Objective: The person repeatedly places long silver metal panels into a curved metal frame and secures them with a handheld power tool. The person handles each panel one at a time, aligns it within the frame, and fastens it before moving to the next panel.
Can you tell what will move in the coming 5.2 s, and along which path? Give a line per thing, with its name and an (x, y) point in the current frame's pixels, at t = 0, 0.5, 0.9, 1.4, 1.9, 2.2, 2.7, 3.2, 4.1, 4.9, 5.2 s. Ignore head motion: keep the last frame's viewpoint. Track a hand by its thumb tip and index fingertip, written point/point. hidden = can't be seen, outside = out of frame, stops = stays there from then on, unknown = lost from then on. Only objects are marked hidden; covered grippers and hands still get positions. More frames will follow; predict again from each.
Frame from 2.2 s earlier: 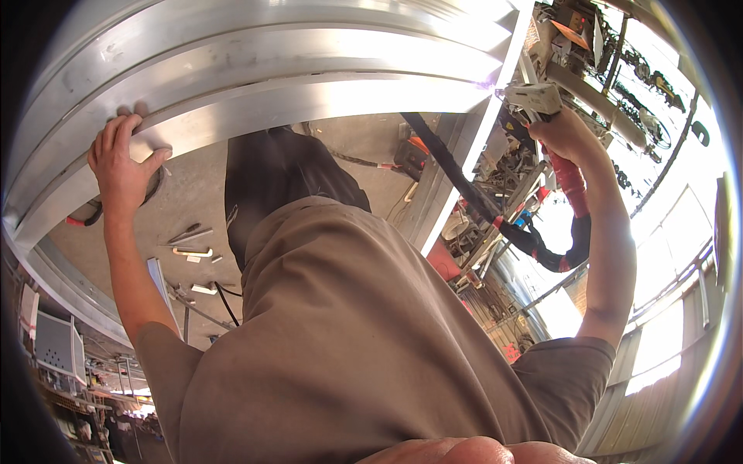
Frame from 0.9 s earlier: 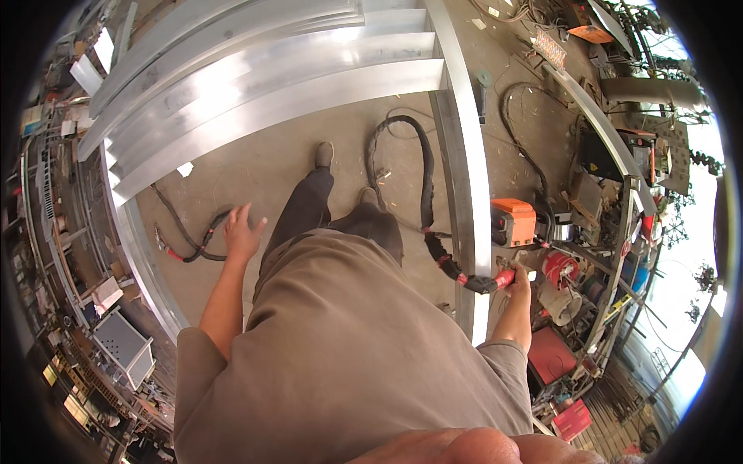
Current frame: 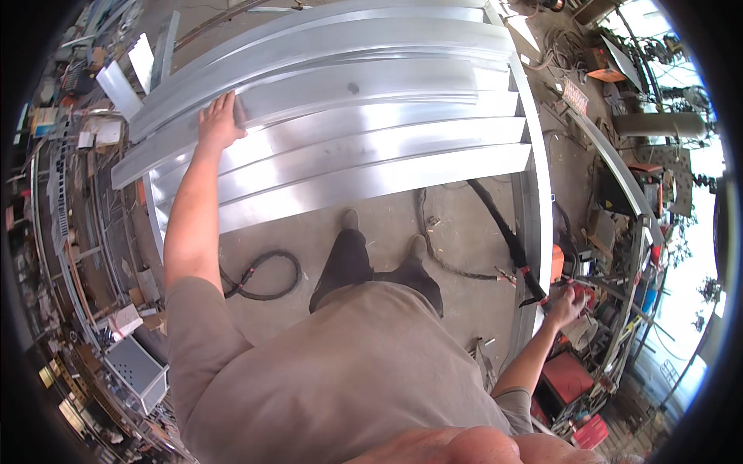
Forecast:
handheld welding gun with red grip: (562, 297) (548, 308) stops
long silver metal panel: (308, 89) (298, 145) (369, 206) (437, 258) (411, 233) (413, 238) (395, 237) (359, 244) (350, 221) (360, 215) (360, 215)
left hand: (244, 134)/(233, 90) (271, 171)/(254, 135) (292, 236)/(278, 205) (334, 292)/(346, 286) (372, 276)/(357, 253) (384, 253)/(370, 233) (386, 257)/(369, 220) (338, 262)/(320, 241) (297, 235)/(287, 218) (298, 241)/(287, 214) (298, 242)/(289, 214)
right hand: (571, 288)/(579, 287) (464, 139)/(445, 131) (566, 198)/(552, 173) (595, 224)/(594, 227) (606, 209)/(600, 192) (578, 216)/(561, 180) (564, 214)/(543, 170) (519, 207)/(505, 194) (455, 207)/(452, 208) (452, 202)/(443, 201) (452, 202)/(443, 201)

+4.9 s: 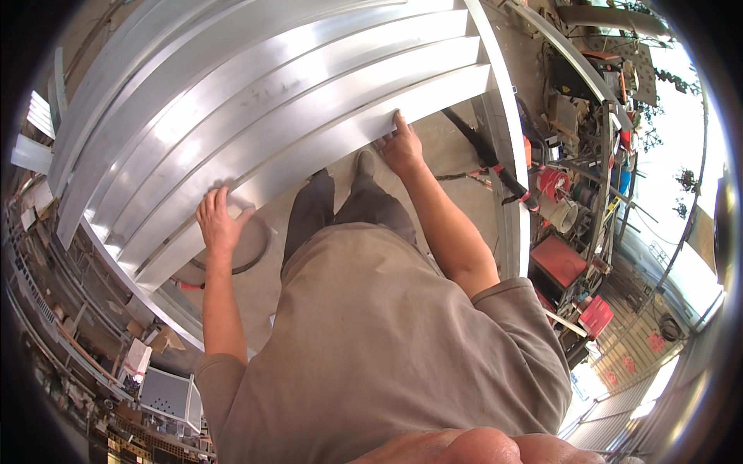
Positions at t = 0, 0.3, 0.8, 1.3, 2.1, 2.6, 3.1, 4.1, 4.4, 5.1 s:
handheld welding gun with red grip: (535, 208) (535, 208) (535, 208) (535, 208) (535, 208) (530, 210) (524, 214) (688, 171) (554, 56) (504, 43)
long silver metal panel: (302, 158) (302, 158) (302, 158) (301, 157) (308, 154) (338, 136) (342, 130) (319, 150) (317, 152) (308, 158)
left hand: (247, 210)/(225, 187) (247, 210)/(227, 186) (247, 210)/(227, 186) (247, 211)/(228, 186) (247, 209)/(225, 186) (235, 216)/(213, 192) (229, 220)/(208, 195) (241, 214)/(220, 191) (243, 216)/(221, 191) unknown
right hand: (401, 113)/(390, 114) (401, 113)/(390, 114) (398, 113)/(392, 113) (398, 113)/(391, 114) (406, 131)/(401, 129) (529, 192)/(525, 195) (509, 193)/(503, 202) (667, 162)/(659, 144) (549, 73)/(553, 71) (507, 58)/(514, 60)

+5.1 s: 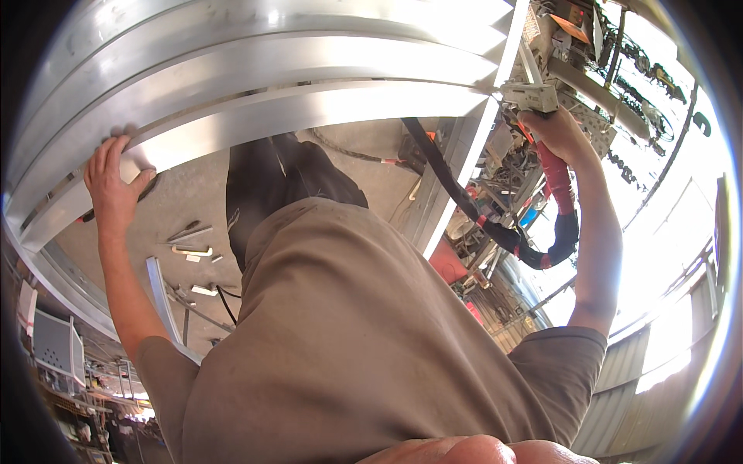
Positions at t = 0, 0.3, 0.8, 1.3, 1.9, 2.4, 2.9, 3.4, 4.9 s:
handheld welding gun with red grip: (533, 102) (528, 98) (524, 94) (525, 92) (529, 95) (576, 171) (484, 231) (438, 227) hidden
long silver metal panel: (240, 120) (237, 124) (235, 125) (235, 125) (235, 126) (233, 114) (213, 72) stops
right hand: (524, 115)/(526, 117) (522, 115)/(524, 120) (518, 111)/(522, 119) (520, 110)/(523, 115) (523, 116)/(527, 121) (561, 178)/(557, 179) (480, 228)/(476, 225) (429, 221)/(427, 223) (402, 122)/(408, 93)

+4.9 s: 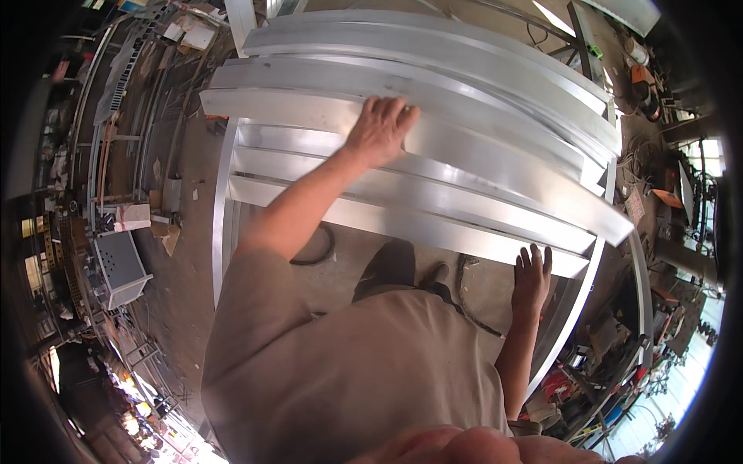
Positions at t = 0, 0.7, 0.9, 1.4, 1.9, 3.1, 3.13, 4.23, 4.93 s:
long silver metal panel: (424, 130) (490, 290) (497, 297) (501, 329) (491, 333) (427, 292) (425, 290) (394, 252) (431, 260)
left hand: (402, 144)/(415, 111) (476, 301)/(514, 298) (499, 327)/(529, 319) (439, 316)/(471, 297) (419, 319)/(438, 308) (379, 300)/(389, 310) (379, 299)/(388, 308) (361, 243)/(352, 227) (359, 251)/(356, 223)
right hand: (537, 259)/(542, 246) (605, 342)/(593, 301) (606, 343)/(598, 312) (602, 362)/(615, 337) (600, 380)/(613, 359) (583, 317)/(585, 304) (583, 316)/(584, 304) (510, 284)/(502, 275) (497, 280)/(489, 275)

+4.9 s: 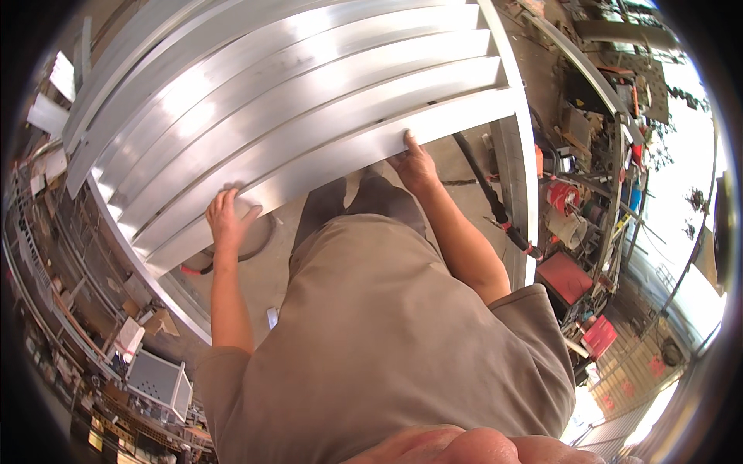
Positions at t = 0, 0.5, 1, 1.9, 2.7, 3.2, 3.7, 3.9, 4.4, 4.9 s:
long silver metal panel: (325, 164) (287, 183) (286, 184) (294, 194) (292, 189) (302, 195) (292, 194) (293, 192) (290, 189) (290, 184)
left hand: (257, 209)/(235, 189) (263, 206)/(243, 190) (264, 206)/(243, 192) (274, 224)/(245, 196) (267, 226)/(247, 192) (274, 217)/(262, 213) (256, 203)/(247, 205) (262, 209)/(246, 198) (266, 226)/(249, 188) (261, 220)/(246, 188)
right hand: (409, 134)/(401, 134) (419, 126)/(406, 124) (422, 126)/(409, 123) (431, 139)/(415, 121) (439, 135)/(419, 114) (439, 114)/(432, 119) (436, 124)/(426, 122) (431, 121)/(419, 121) (428, 124)/(413, 123) (418, 124)/(405, 125)

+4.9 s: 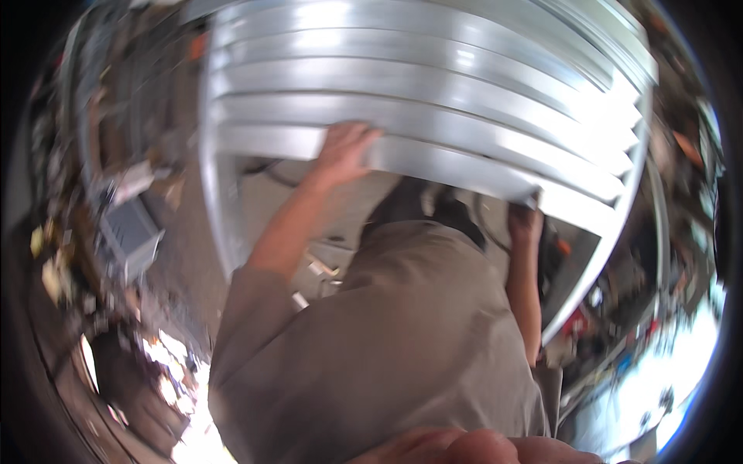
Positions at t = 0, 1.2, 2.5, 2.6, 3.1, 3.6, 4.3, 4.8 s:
long silver metal panel: (412, 158) (453, 162) stops

